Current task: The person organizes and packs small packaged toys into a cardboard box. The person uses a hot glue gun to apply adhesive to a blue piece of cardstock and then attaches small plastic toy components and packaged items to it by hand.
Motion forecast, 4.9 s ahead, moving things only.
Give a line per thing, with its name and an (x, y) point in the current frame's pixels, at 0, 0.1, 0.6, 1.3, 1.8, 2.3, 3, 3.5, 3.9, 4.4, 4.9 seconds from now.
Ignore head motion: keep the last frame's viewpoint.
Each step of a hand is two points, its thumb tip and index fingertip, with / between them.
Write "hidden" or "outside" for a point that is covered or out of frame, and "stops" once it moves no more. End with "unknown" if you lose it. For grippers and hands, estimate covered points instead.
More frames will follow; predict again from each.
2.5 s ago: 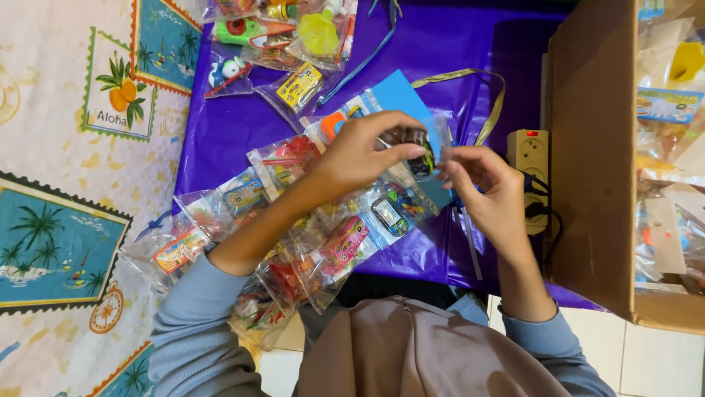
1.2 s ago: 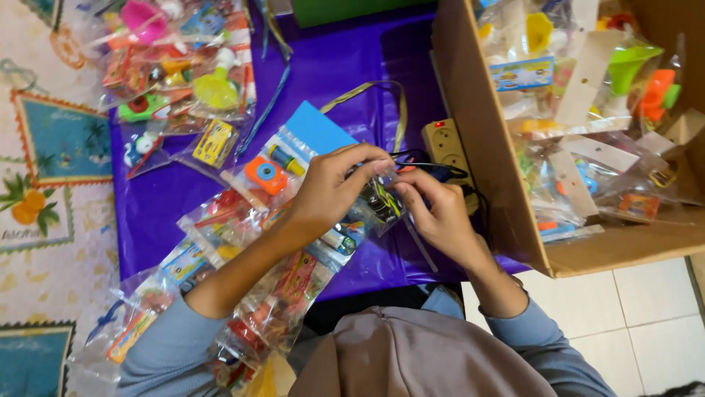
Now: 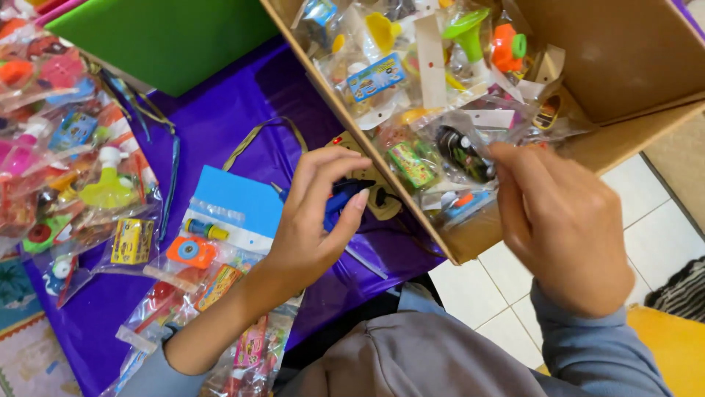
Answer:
bagged black toy car: (464, 152) (467, 173) hidden hidden hidden hidden hidden hidden hidden hidden hidden
bagged blue toy camera with white header: hidden (478, 141) (473, 138) (467, 135) (436, 137) (368, 190) (174, 255) (215, 317) (226, 293) (183, 280) (187, 277)
blue hot glue gun: (339, 198) (339, 198) (339, 198) (339, 198) (339, 198) (339, 198) (339, 198) (339, 198) (339, 198) (339, 198) (269, 246)
left hand: (361, 194)/(367, 165) (379, 194)/(390, 178) (412, 208)/(412, 178) (407, 208)/(405, 175) (413, 209)/(404, 144) (381, 207)/(364, 165) (186, 282)/(172, 257) (220, 346)/(203, 293) (227, 287)/(228, 271) (167, 273)/(162, 260) (162, 267)/(158, 255)
right hand: (504, 170)/(487, 154) (511, 176)/(485, 169) (479, 161)/(472, 158) (494, 149)/(506, 155) (480, 132)/(462, 152) (445, 160)/(402, 193) (337, 349)/(302, 332) (230, 291)/(225, 302) (244, 279)/(233, 281) (334, 228)/(305, 220) (323, 221)/(297, 215)

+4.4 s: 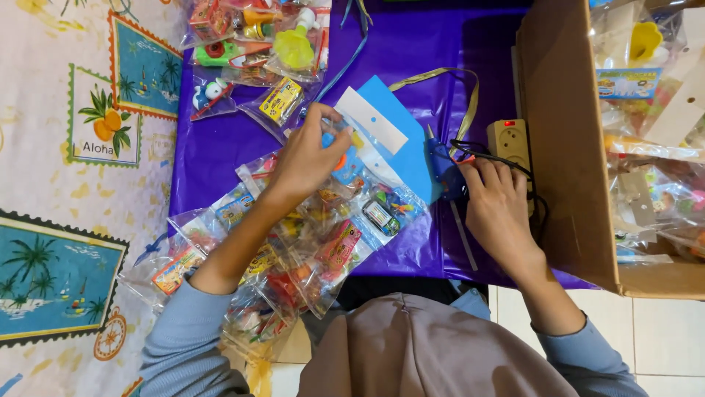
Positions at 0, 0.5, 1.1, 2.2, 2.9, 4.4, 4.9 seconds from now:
bagged blue toy camera with white header: (346, 152) (339, 153) (330, 157) (363, 241) (367, 255) stops
blue hot glue gun: (446, 171) (440, 169) (424, 153) (416, 153) stops
left hand: (351, 135)/(341, 124) (338, 129)/(329, 119) (320, 133)/(312, 113) (379, 219)/(380, 190) (384, 235)/(381, 205) stops
right hand: (481, 191)/(465, 168) (472, 180)/(458, 159) (417, 170)/(424, 165) (407, 164)/(422, 170) (407, 164)/(423, 171) stops

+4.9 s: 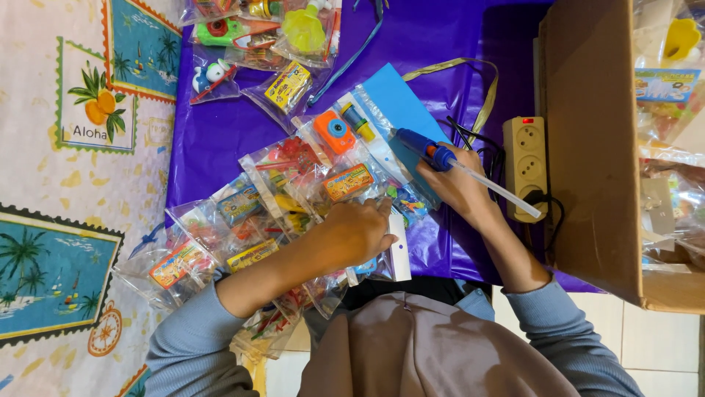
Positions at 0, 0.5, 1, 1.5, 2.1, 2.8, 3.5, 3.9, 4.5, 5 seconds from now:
bagged blue toy camera with white header: (372, 255) (373, 256) (381, 249) (360, 161) (382, 158) (381, 163) stops
blue hot glue gun: (425, 149) (427, 150) (429, 152) (431, 155) (465, 138) (437, 133) (433, 133) stops
left hand: (392, 234)/(386, 202) (391, 234)/(386, 203) (397, 226)/(390, 199) (356, 132)/(344, 94) (389, 142)/(383, 114) (391, 136)/(384, 121) (381, 139)/(378, 130) (394, 142)/(384, 130) (393, 152)/(378, 143) (403, 154)/(389, 144)
right hand: (415, 161)/(435, 172) (417, 165)/(439, 174) (419, 166)/(442, 177) (420, 169)/(440, 177) (440, 157)/(452, 154) (423, 157)/(433, 150) stops

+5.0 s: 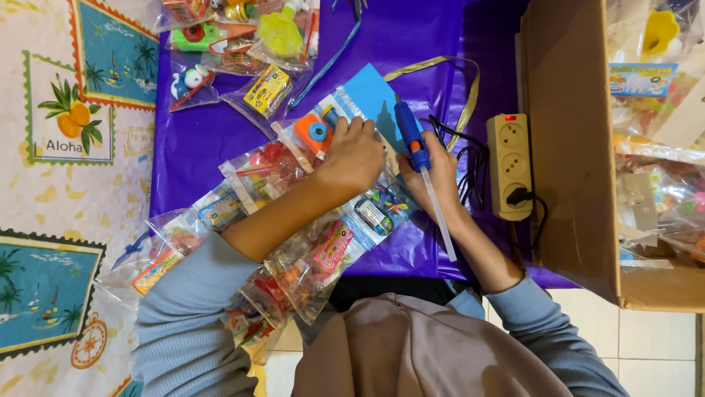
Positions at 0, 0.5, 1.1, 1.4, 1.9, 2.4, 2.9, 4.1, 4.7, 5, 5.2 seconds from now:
bagged blue toy camera with white header: (366, 167) (367, 168) (368, 169) (367, 169) (368, 169) (368, 169) (367, 170) (369, 170) (361, 156) (359, 147) (359, 146)
blue hot glue gun: (411, 136) (417, 135) (413, 139) (412, 139) (412, 139) (412, 139) (412, 139) (422, 134) (456, 139) (431, 163) (424, 162)
left hand: (385, 156)/(371, 146) (384, 155)/(369, 154) (379, 161)/(369, 159) (375, 164)/(370, 161) (381, 163)/(371, 156) (382, 165)/(371, 158) (379, 165)/(371, 160) (396, 173)/(372, 152) (387, 157)/(369, 156) (386, 142)/(365, 146) (385, 143)/(363, 147)
right hand: (402, 159)/(412, 151) (403, 161)/(413, 150) (405, 163)/(413, 154) (404, 165)/(416, 153) (407, 166)/(415, 155) (407, 166)/(415, 155) (406, 168)/(414, 156) (402, 163)/(410, 151) (433, 148)/(425, 166) (413, 180)/(426, 193) (413, 177)/(424, 186)

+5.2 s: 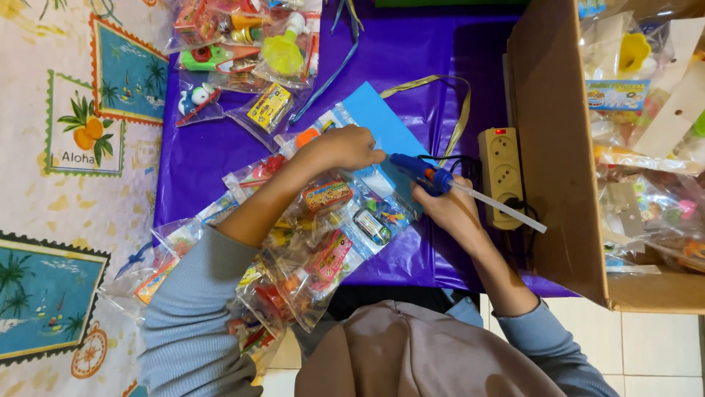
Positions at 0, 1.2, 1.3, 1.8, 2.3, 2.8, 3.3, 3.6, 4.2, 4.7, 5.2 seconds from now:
bagged blue toy camera with white header: (358, 160) (357, 159) (358, 158) (359, 155) (360, 158) (360, 159) (360, 158) (360, 160) (362, 175) (368, 182) (368, 183)
blue hot glue gun: (421, 174) (412, 168) (412, 168) (412, 168) (414, 171) (414, 172) (417, 174) (418, 170) (431, 159) (439, 163) (441, 166)
left hand: (383, 156)/(362, 160) (384, 155)/(360, 156) (383, 153)/(361, 153) (385, 145)/(362, 149) (383, 147)/(362, 152) (383, 148)/(363, 152) (384, 149)/(362, 153) (384, 149)/(362, 155) (386, 172)/(364, 172) (386, 186)/(375, 157) (383, 185)/(376, 155)
right hand: (410, 189)/(421, 197) (406, 182)/(416, 187) (404, 181)/(416, 187) (403, 183)/(416, 189) (406, 185)/(420, 193) (406, 185)/(420, 194) (410, 188)/(425, 199) (407, 187)/(425, 198) (427, 179)/(436, 182) (428, 183)/(440, 196) (425, 183)/(444, 202)

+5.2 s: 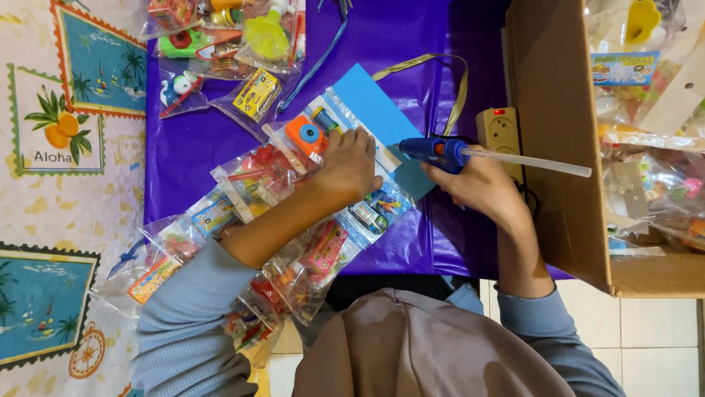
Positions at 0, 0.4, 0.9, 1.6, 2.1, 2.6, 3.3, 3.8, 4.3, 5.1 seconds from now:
bagged blue toy camera with white header: (361, 171) (361, 171) (363, 169) (364, 170) (363, 170) (369, 173) (366, 170) (361, 157) (361, 150) (359, 151)
blue hot glue gun: (436, 152) (435, 150) (439, 150) (441, 153) (440, 157) (455, 162) (456, 173) (429, 175) (421, 167) (416, 167)
left hand: (377, 173)/(369, 141) (372, 177)/(367, 143) (373, 179)/(369, 143) (378, 175)/(370, 143) (374, 172)/(370, 147) (378, 176)/(377, 169) (381, 166)/(376, 169) (381, 141)/(371, 146) (379, 140)/(367, 140) (376, 140)/(367, 140)
right hand: (420, 170)/(440, 190) (419, 165)/(430, 185) (416, 162)/(427, 191) (417, 165)/(425, 195) (418, 169)/(425, 197) (430, 169)/(433, 193) (433, 180)/(438, 199) (414, 188)/(424, 191) (409, 178)/(424, 185) (405, 178)/(423, 187)

